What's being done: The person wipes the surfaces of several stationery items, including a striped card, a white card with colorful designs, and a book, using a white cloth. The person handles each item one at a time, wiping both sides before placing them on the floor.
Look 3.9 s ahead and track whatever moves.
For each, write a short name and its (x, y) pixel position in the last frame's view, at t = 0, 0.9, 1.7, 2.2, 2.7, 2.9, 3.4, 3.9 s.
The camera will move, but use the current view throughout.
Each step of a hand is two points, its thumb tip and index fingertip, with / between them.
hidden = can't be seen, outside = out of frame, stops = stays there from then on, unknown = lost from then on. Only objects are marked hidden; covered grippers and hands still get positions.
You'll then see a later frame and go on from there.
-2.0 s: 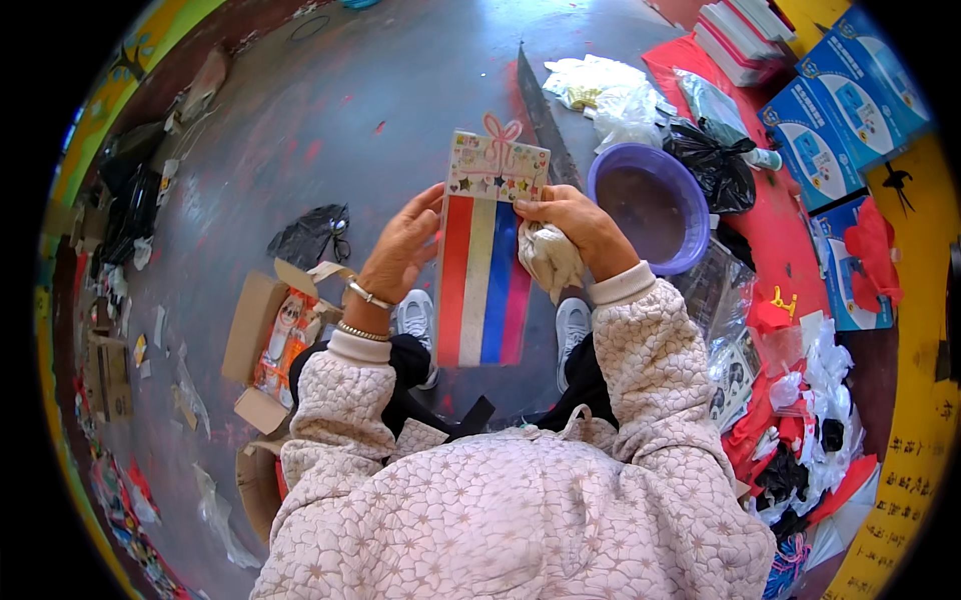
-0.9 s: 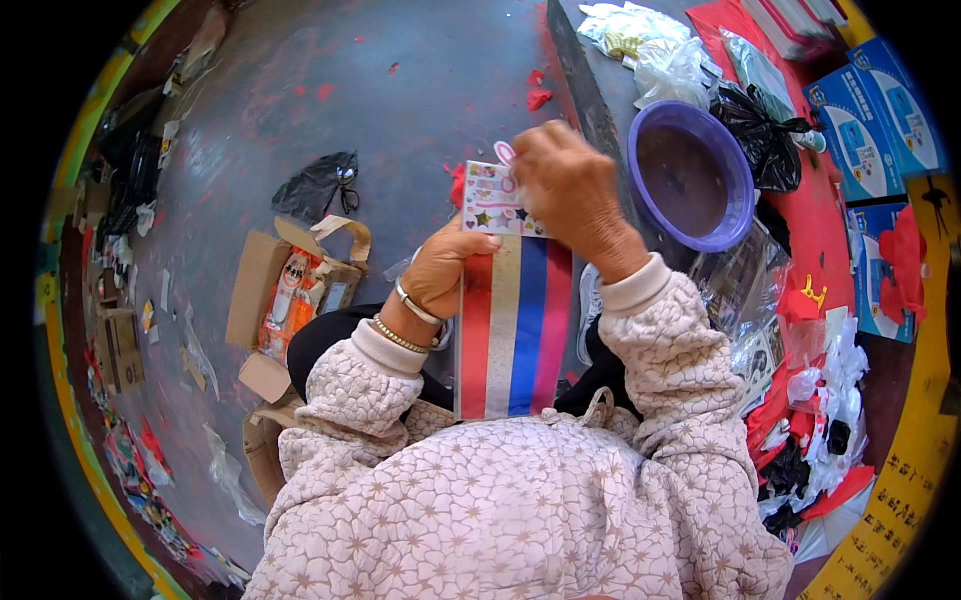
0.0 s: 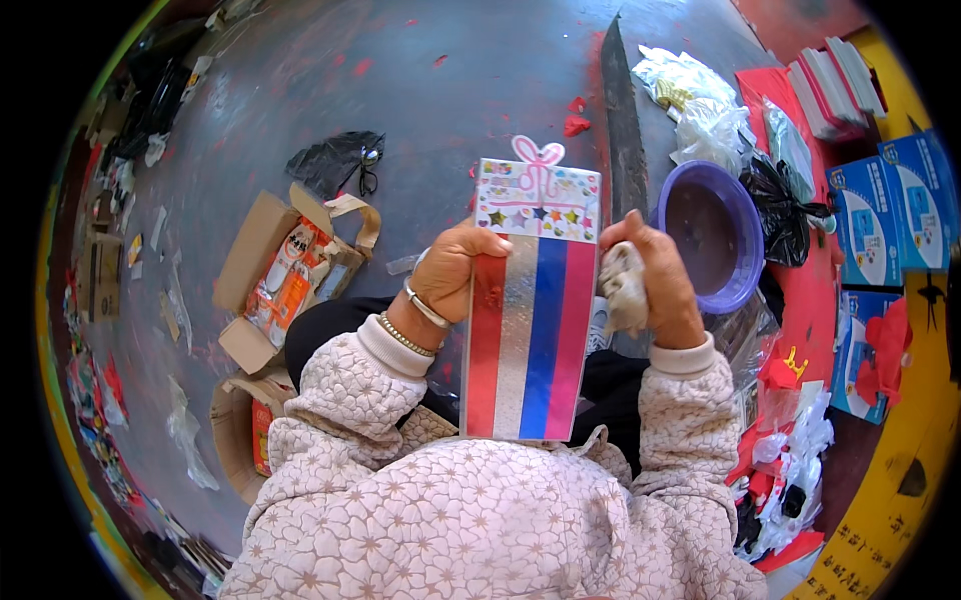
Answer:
striped ribbon card pack: (532, 297) (535, 297) (539, 301) (563, 274) (561, 272) (558, 273) (554, 273) (547, 265)
left hand: (500, 243)/(533, 218) (508, 248)/(543, 223) (512, 248)/(549, 233) (543, 278)/(560, 221) (542, 281)/(559, 228) (541, 281)/(560, 234) (544, 281)/(560, 234) (537, 272)/(550, 226)
right hand: (634, 214)/(606, 244) (591, 225)/(570, 244) (591, 225)/(570, 240) (631, 203)/(609, 206) (624, 204)/(601, 204) (620, 206)/(597, 205) (633, 191)/(600, 201) (614, 205)/(597, 214)

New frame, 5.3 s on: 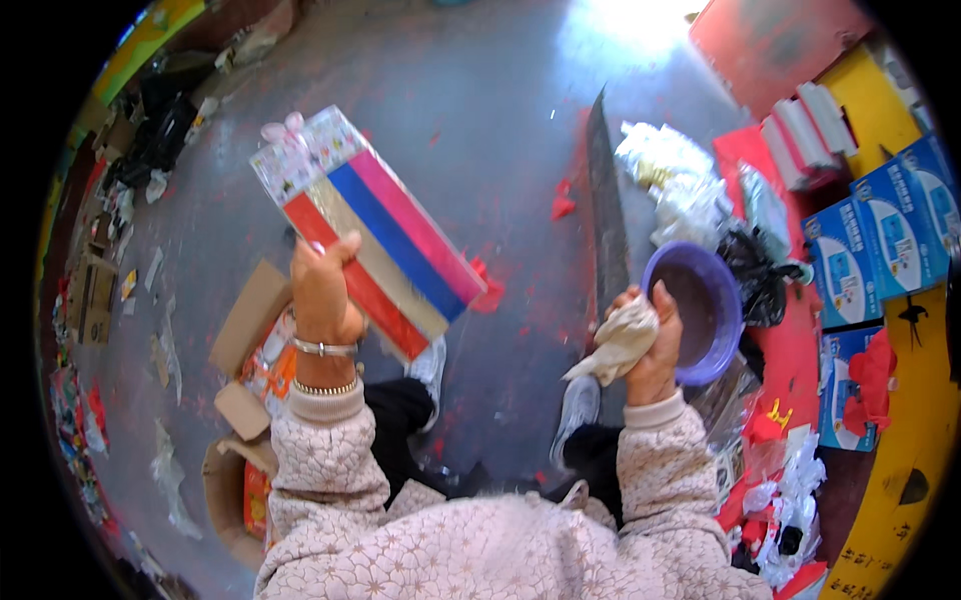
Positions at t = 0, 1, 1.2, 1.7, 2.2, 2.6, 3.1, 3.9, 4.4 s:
striped ribbon card pack: (365, 231) (440, 246) (446, 244) (430, 284) (496, 309) (544, 358) (546, 339) (523, 334) (536, 345)
white wiping cloth: (622, 339) (597, 343) (596, 340) (654, 350) (640, 310) (555, 312) (588, 306) (570, 293) (709, 280)
left hand: (351, 235)/(335, 205) (418, 243)/(410, 215) (424, 244)/(418, 218) (396, 249)/(403, 235) (488, 302)/(491, 266) (539, 333)/(545, 311) (554, 338)/(559, 298) (518, 311)/(523, 294) (513, 309)/(528, 304)
right hand: (659, 286)/(636, 294) (612, 310)/(601, 291) (609, 297)/(605, 292) (683, 301)/(675, 316) (671, 290)/(661, 275) (604, 303)/(606, 280) (632, 282)/(627, 275) (624, 300)/(624, 263) (732, 318)/(736, 261)

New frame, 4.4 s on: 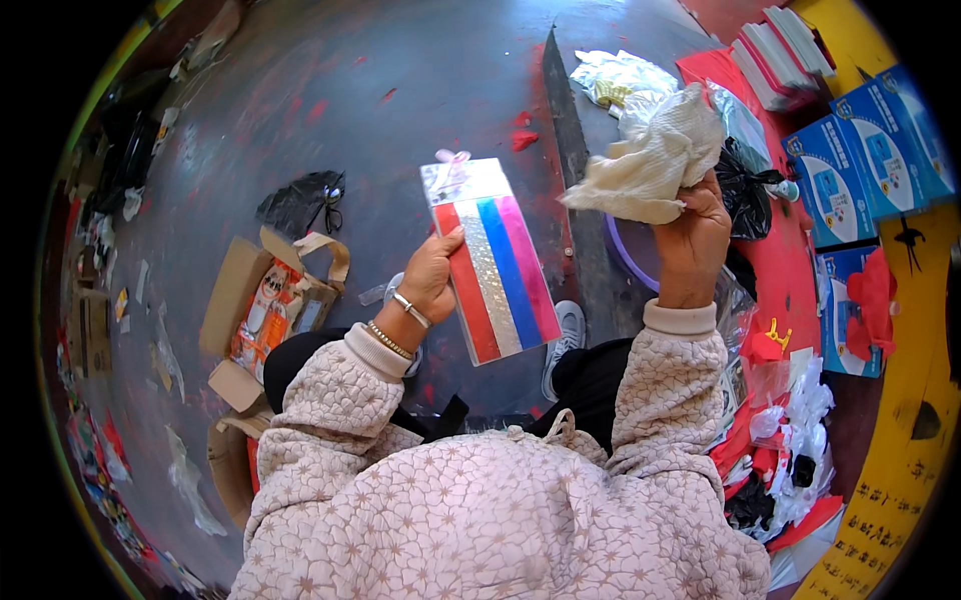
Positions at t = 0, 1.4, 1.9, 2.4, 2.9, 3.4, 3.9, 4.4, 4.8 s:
striped ribbon card pack: (490, 259) (506, 259) (490, 273) (476, 257) (420, 203) (447, 181) (477, 183) (433, 196) (430, 191)
white wiping cloth: (653, 159) (571, 247) (551, 257) (567, 164) (578, 252) (538, 289) (569, 271) (603, 222) (545, 183)
left hand: (459, 225)/(476, 220) (483, 235)/(499, 219) (465, 214)/(494, 222) (439, 196)/(474, 197) (352, 165)/(388, 150) (382, 172)/(404, 152) (373, 210)/(441, 176) (402, 194)/(411, 192) (390, 190)/(414, 176)
right hand: (687, 197)/(682, 137) (547, 188)/(526, 190) (518, 204)/(512, 213) (573, 166)/(566, 158) (584, 228)/(565, 227) (544, 217)/(533, 208) (565, 199)/(551, 193) (631, 176)/(611, 176) (570, 190)/(567, 184)

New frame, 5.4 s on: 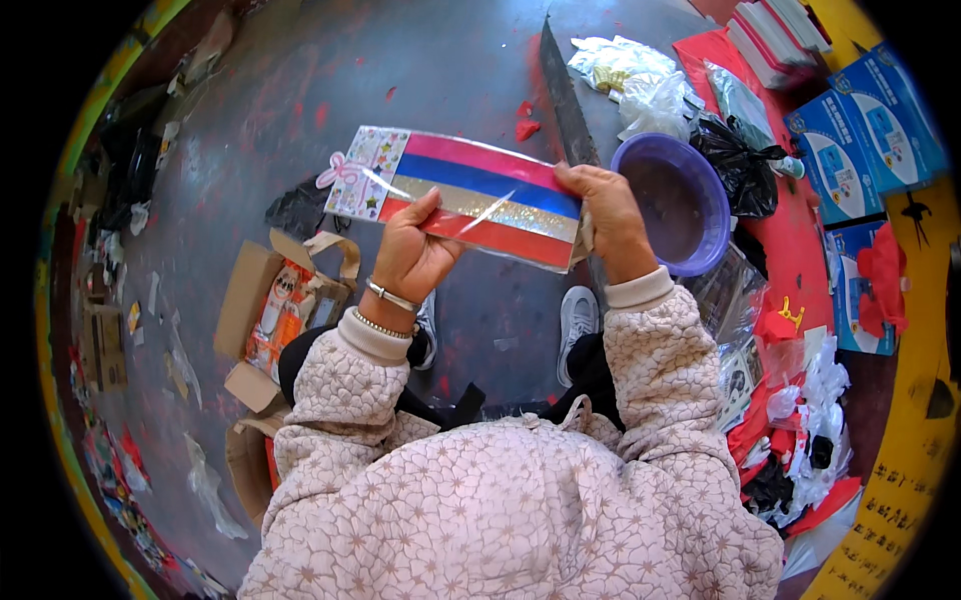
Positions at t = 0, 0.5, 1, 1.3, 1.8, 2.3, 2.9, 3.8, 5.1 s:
striped ribbon card pack: (458, 195) (419, 169) (432, 163) (512, 130) (528, 241) (535, 219) (500, 282) (435, 212) (477, 204)
white wiping cloth: (583, 237) (470, 204) (529, 236) (595, 211) (612, 240) (567, 234) (538, 161) (583, 231) (572, 228)
left hand: (425, 190)/(444, 184) (375, 167)/(425, 154) (402, 163)/(449, 146) (430, 204)/(442, 161) (498, 204)/(492, 180) (543, 274)/(535, 175) (478, 189)/(531, 202) (382, 161)/(433, 146) (432, 172)/(457, 164)
right hand: (565, 167)/(560, 172) (514, 216)/(495, 204) (555, 163)/(529, 165) (619, 146)/(607, 143) (593, 181)/(582, 181) (561, 163)/(555, 179) (521, 180)/(502, 155) (584, 198)/(565, 188) (572, 184)/(569, 168)

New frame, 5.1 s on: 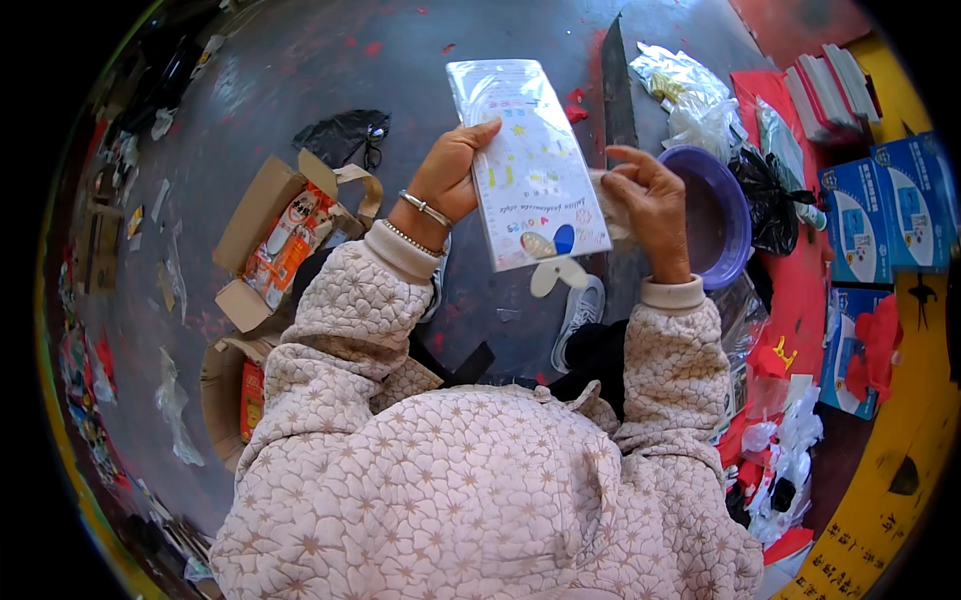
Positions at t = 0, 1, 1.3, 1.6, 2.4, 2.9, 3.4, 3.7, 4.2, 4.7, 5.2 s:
striped ribbon card pack: (529, 162) (503, 127) (515, 123) (540, 149) (521, 117) (574, 143) (541, 247) (546, 248) (478, 135) (768, 395) (708, 454)
white wiping cloth: (613, 207) (620, 197) (635, 184) (654, 170) (671, 195) (616, 202) (600, 233) (610, 170) (652, 182) (793, 407) (662, 499)
left hand: (495, 120)/(517, 120) (451, 91)/(479, 86) (443, 81)/(501, 73) (512, 133)/(551, 135) (506, 128)/(533, 123) (505, 118)/(574, 175) (545, 181)/(566, 164) (542, 182)/(556, 163) (443, 68)/(457, 51) (771, 372)/(771, 367) (749, 388)/(755, 384)
right hand: (623, 166)/(622, 152) (617, 183)/(623, 136) (591, 179)/(594, 144) (596, 178)/(595, 149) (683, 153)/(687, 145) (619, 163)/(615, 157) (611, 160)/(595, 171) (606, 150)/(620, 140) (700, 135)/(685, 140) (745, 432)/(788, 408) (692, 492)/(693, 485)

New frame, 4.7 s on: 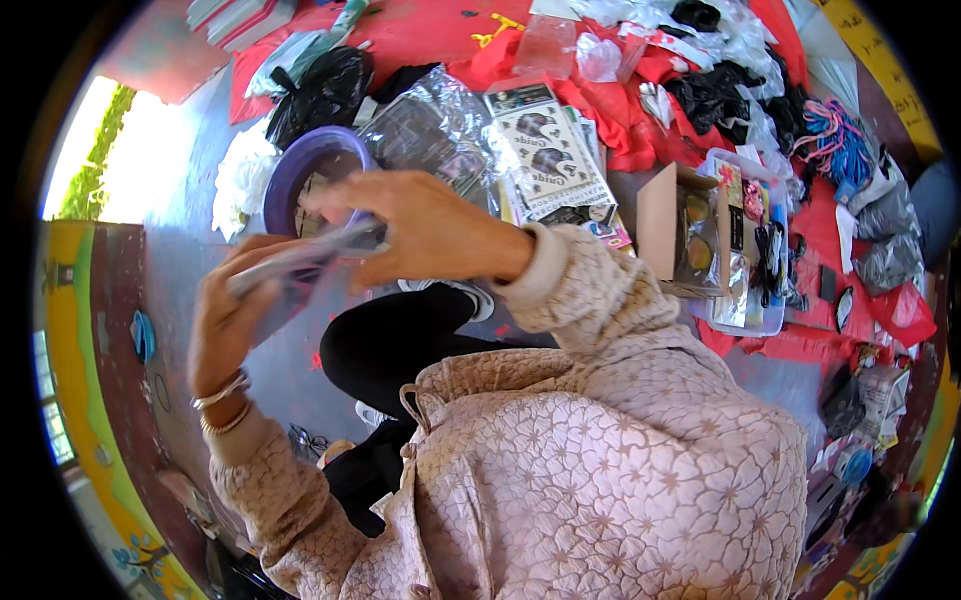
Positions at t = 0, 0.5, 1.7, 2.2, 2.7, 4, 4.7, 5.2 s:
striped ribbon card pack: (305, 262) (552, 178) (553, 238) (541, 239) (503, 196) (443, 176) (439, 181) (442, 189)
white wiping cloth: (318, 202) (611, 246) (592, 294) (587, 299) (532, 265) (470, 255) (453, 249) (481, 249)
left hand: (277, 280)/(293, 251) (419, 165)/(424, 147) (446, 227)/(444, 221) (439, 214)/(439, 194) (415, 201)/(424, 169) (412, 202)/(416, 168) (404, 202)/(407, 172) (400, 202)/(404, 175)
right hand: (353, 279)/(328, 201) (609, 199)/(603, 193) (605, 251)/(601, 243) (601, 254)/(595, 246) (545, 226)/(543, 224) (471, 210)/(468, 209) (458, 207)/(453, 206) (476, 213)/(475, 205)

